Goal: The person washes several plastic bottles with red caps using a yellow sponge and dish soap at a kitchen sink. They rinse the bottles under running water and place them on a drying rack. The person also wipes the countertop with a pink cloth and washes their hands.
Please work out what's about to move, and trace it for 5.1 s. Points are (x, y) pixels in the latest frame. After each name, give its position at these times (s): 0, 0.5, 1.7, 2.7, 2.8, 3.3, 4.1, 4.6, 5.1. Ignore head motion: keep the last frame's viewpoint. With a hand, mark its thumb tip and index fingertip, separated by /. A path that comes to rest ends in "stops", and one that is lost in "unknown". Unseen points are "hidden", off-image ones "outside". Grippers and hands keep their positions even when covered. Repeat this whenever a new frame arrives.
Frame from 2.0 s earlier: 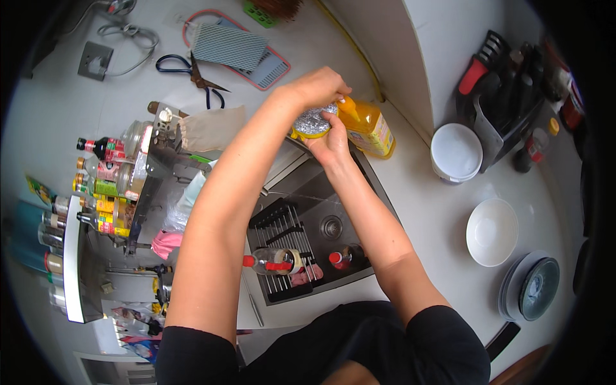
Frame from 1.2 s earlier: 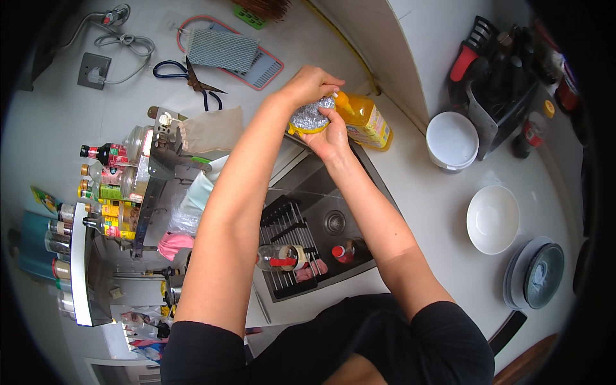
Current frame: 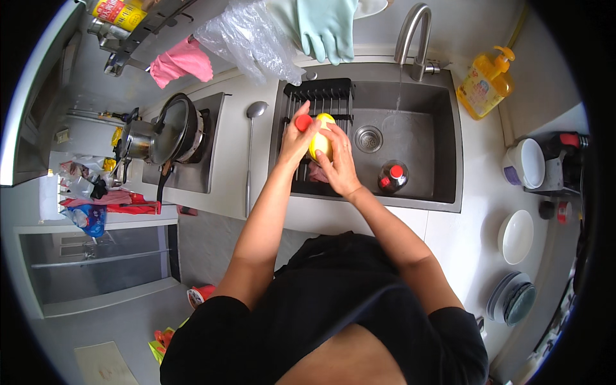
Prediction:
yellow and silver sponge: (322, 137) hidden (316, 150) (327, 161) (326, 164) (320, 165) (302, 140) (309, 140) (312, 138)
red-capped clear bottle with white label: (310, 133) (324, 141) (305, 143) (302, 155) (301, 155) (304, 153) (310, 156) (323, 159) (310, 153)
left hand: (319, 122)/(308, 105) (315, 127)/(314, 111) (291, 135)/(289, 128) (283, 148)/(279, 139) (284, 147)/(280, 139) (287, 147)/(283, 138) (291, 147)/(287, 137) (321, 164)/(315, 144) (321, 164)/(308, 136)
right hand: (319, 152)/(322, 129) (334, 125)/(323, 126) (310, 161)/(314, 142) (323, 167)/(321, 154) (323, 175)/(323, 160) (318, 178)/(318, 166) (304, 138)/(295, 137) (317, 135)/(308, 139) (325, 152)/(312, 138)

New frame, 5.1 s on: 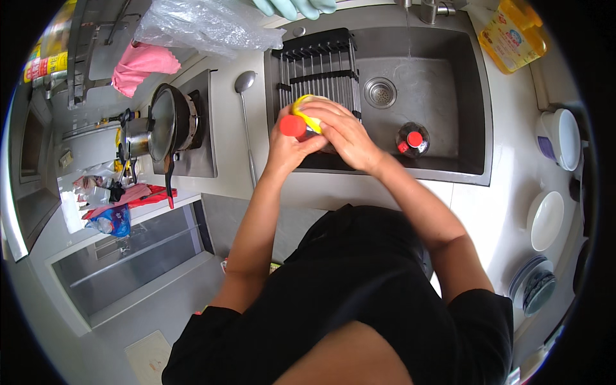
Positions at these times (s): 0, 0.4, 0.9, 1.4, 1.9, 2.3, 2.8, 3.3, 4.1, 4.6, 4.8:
yellow and silver sponge: (306, 114) (318, 105) (340, 104) (342, 104) (298, 109) (322, 111) (325, 116) (343, 134) (338, 99) (391, 67) (425, 77)
red-capped clear bottle with white label: (308, 130) (321, 127) (325, 125) (324, 122) (307, 128) (312, 135) (309, 136) (319, 129) (313, 112) (356, 80) (384, 63)
left hand: (325, 138)/(305, 106) (329, 144)/(310, 110) (334, 144)/(312, 112) (327, 142)/(318, 102) (313, 148)/(290, 112) (319, 155)/(292, 122) (319, 156)/(297, 120) (324, 149)/(302, 113) (314, 111)/(297, 94) (315, 47)/(327, 59) (338, 48)/(355, 46)
right hand: (325, 128)/(306, 113) (335, 103)/(319, 103) (346, 102)/(334, 102) (350, 101)/(339, 100) (303, 122)/(292, 115) (333, 102)/(326, 109) (328, 127)/(322, 116) (340, 148)/(342, 124) (334, 107)/(330, 98) (376, 80)/(391, 48) (405, 97)/(427, 63)

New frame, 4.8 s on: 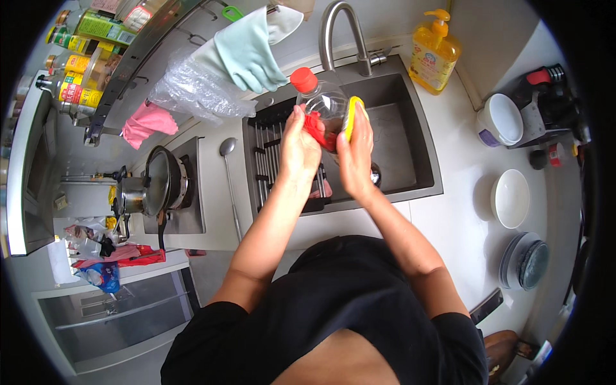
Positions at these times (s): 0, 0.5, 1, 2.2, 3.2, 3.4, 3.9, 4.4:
yellow and silver sponge: (353, 117) (370, 134) (359, 112) (359, 124) (355, 120) (354, 119) (370, 135) (368, 137)
red-capped clear bottle with white label: (323, 115) (346, 112) (354, 136) (357, 124) (350, 131) (341, 129) (339, 128) (355, 111)
left hand: (292, 110)/(304, 107) (310, 114)/(330, 115) (313, 140)/(289, 114) (347, 127)/(329, 102) (318, 113)/(317, 102) (300, 106)/(301, 100) (298, 113)/(297, 115) (308, 106)/(306, 105)
right hand: (341, 135)/(354, 107) (362, 159)/(363, 136) (361, 120)/(355, 109) (356, 123)/(346, 118) (347, 111)/(337, 121) (359, 116)/(345, 123) (355, 141)/(365, 126) (385, 119)/(366, 119)

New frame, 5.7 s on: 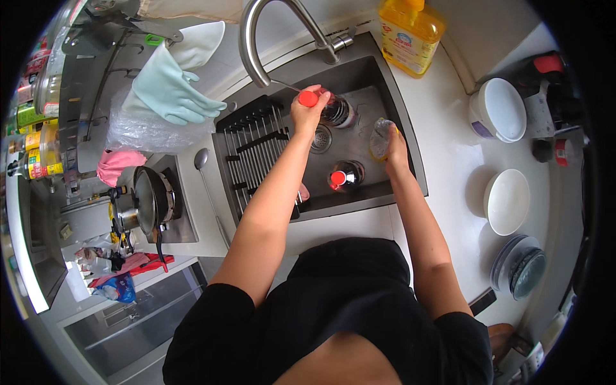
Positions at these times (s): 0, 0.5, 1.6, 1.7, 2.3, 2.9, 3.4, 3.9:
yellow and silver sponge: (381, 139) (374, 147) (336, 164) (334, 162) (326, 158) (313, 161) (330, 158) (311, 156)
red-capped bottle of dark liquid with orange label: (346, 176) (346, 176) (337, 181) (337, 180) (321, 169) (291, 186) (284, 186) (286, 192)
left hand: (326, 95)/(318, 87) (333, 94)/(316, 81) (357, 181)/(334, 159) (357, 183)/(335, 161) (331, 156)/(325, 154) (278, 170)/(282, 163) (244, 182)/(262, 180) (289, 186)/(278, 162)
right hand: (393, 123)/(384, 123) (389, 130)/(376, 128) (340, 170)/(336, 161) (343, 162)/(337, 161) (331, 162)/(322, 158) (324, 165)/(315, 156) (326, 179)/(323, 159) (308, 158)/(304, 163)

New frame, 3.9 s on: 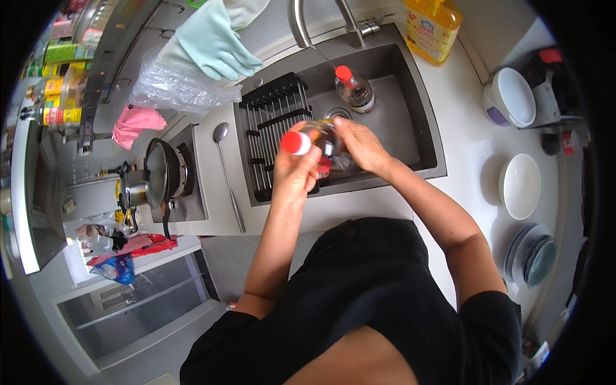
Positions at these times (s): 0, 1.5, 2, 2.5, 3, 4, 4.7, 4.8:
yellow and silver sponge: (337, 125) (285, 133) (292, 88) (302, 97) (300, 108) (304, 150) hidden hidden
red-capped bottle of dark liquid with orange label: (318, 145) (334, 149) (332, 123) (296, 123) (287, 144) (278, 137) (280, 151) (282, 149)
left hand: (317, 147)/(305, 127) (357, 170)/(337, 129) (364, 138)/(329, 92) (324, 130)/(278, 90) (300, 161)/(282, 105) (289, 149)/(273, 113) (237, 166)/(265, 107) (236, 161)/(263, 106)
right hand: (335, 125)/(329, 133) (321, 133)/(323, 112) (306, 71)/(314, 72) (314, 102)/(308, 78) (293, 101)/(300, 117) (292, 179)/(292, 140) (311, 125)/(294, 142) (314, 125)/(297, 140)

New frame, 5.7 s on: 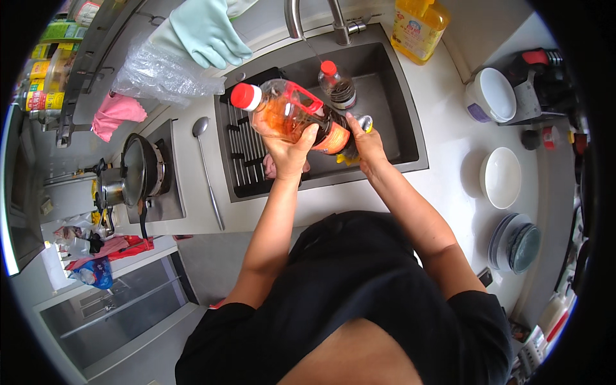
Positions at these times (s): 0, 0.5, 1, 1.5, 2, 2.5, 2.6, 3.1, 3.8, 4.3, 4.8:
yellow and silver sponge: (355, 141) (372, 139) (301, 130) (253, 157) stops
red-capped clear bottle with white label: (338, 87) (338, 87) (338, 87) (338, 87) (333, 86) (336, 86) (338, 86) (337, 90) (338, 93) (332, 96) (321, 82)
red-capped bottle of dark liquid with orange label: (297, 116) (324, 120) (335, 124) (344, 128) stops
metal faucet handle: (357, 25) (357, 25) (357, 25) (357, 25) (368, 21) (369, 23) (370, 22) (365, 23) (353, 20) stops
left hand: (312, 127)/(271, 101) (340, 125)/(310, 105) (344, 127)/(343, 117) (359, 140)/(341, 114) (325, 61)/(332, 67) (344, 51)/(342, 64) (344, 51)/(343, 65) (341, 65)/(344, 70) (331, 57)/(332, 55) (321, 75)/(320, 71) (317, 75)/(316, 73)
right hand: (348, 115)/(345, 123) (370, 130)/(370, 128) (310, 125)/(311, 118) (318, 103)/(315, 97) (372, 19)/(377, 18) (375, 14)/(378, 17) (375, 15)/(379, 18) (376, 15)/(379, 19) (332, 50)/(326, 49) (320, 72)/(318, 69) (316, 64)/(306, 63)

